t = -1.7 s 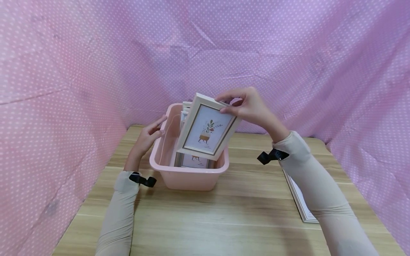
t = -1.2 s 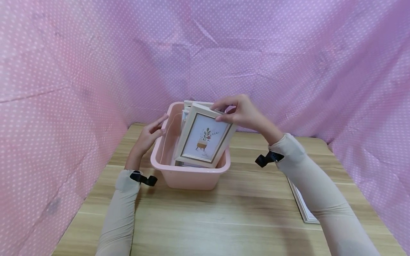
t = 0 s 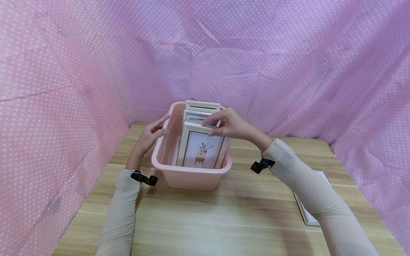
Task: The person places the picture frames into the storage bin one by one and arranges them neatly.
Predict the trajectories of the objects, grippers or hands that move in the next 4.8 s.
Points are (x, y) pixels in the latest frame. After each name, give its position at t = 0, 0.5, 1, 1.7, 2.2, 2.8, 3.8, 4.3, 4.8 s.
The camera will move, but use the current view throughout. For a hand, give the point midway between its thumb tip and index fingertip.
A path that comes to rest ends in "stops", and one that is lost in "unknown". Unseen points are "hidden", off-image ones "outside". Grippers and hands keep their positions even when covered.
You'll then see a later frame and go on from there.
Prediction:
beige wooden picture frame with plant print: (202, 151) (201, 155) (201, 156) (200, 158) (198, 159) (198, 156) stops
right hand: (204, 131) (202, 136) (201, 139) (201, 142) (196, 141) (197, 138) (198, 137) (198, 134) (199, 133)

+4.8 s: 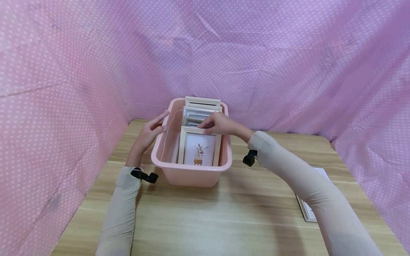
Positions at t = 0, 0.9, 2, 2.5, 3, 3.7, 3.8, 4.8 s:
right hand: (199, 131) (201, 130) (206, 130) (211, 129) (223, 129) (257, 141) (262, 143) (301, 167)

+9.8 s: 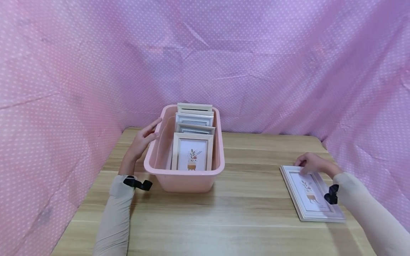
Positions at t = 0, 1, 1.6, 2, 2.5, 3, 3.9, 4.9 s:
white picture frame with plant print: (309, 193) (309, 193) (309, 189) (305, 186) (297, 179) (289, 172) (280, 160) (271, 141)
right hand: (299, 173) (299, 172) (299, 166) (298, 162) (294, 155) (291, 148) (285, 139) (282, 118)

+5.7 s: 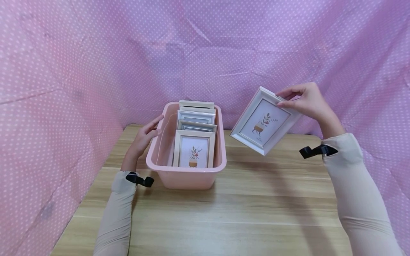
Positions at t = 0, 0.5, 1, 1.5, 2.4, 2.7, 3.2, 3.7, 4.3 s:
white picture frame with plant print: (264, 122) (256, 108) (246, 100) (230, 101) (208, 114) (205, 119) (202, 128) (200, 138) (197, 144)
right hand: (279, 99) (274, 83) (266, 73) (248, 72) (217, 83) (211, 90) (207, 101) (202, 113) (197, 120)

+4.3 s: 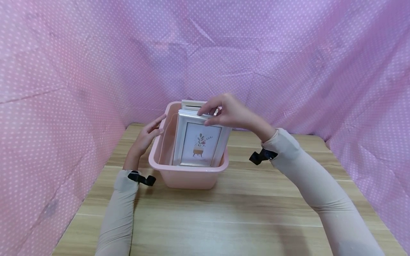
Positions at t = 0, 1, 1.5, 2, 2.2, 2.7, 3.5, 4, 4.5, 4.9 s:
white picture frame with plant print: (200, 144) (198, 152) (196, 154) (195, 155) (195, 155) (192, 156) stops
right hand: (200, 121) (196, 133) (193, 136) (192, 137) (193, 136) (188, 136) (189, 133) stops

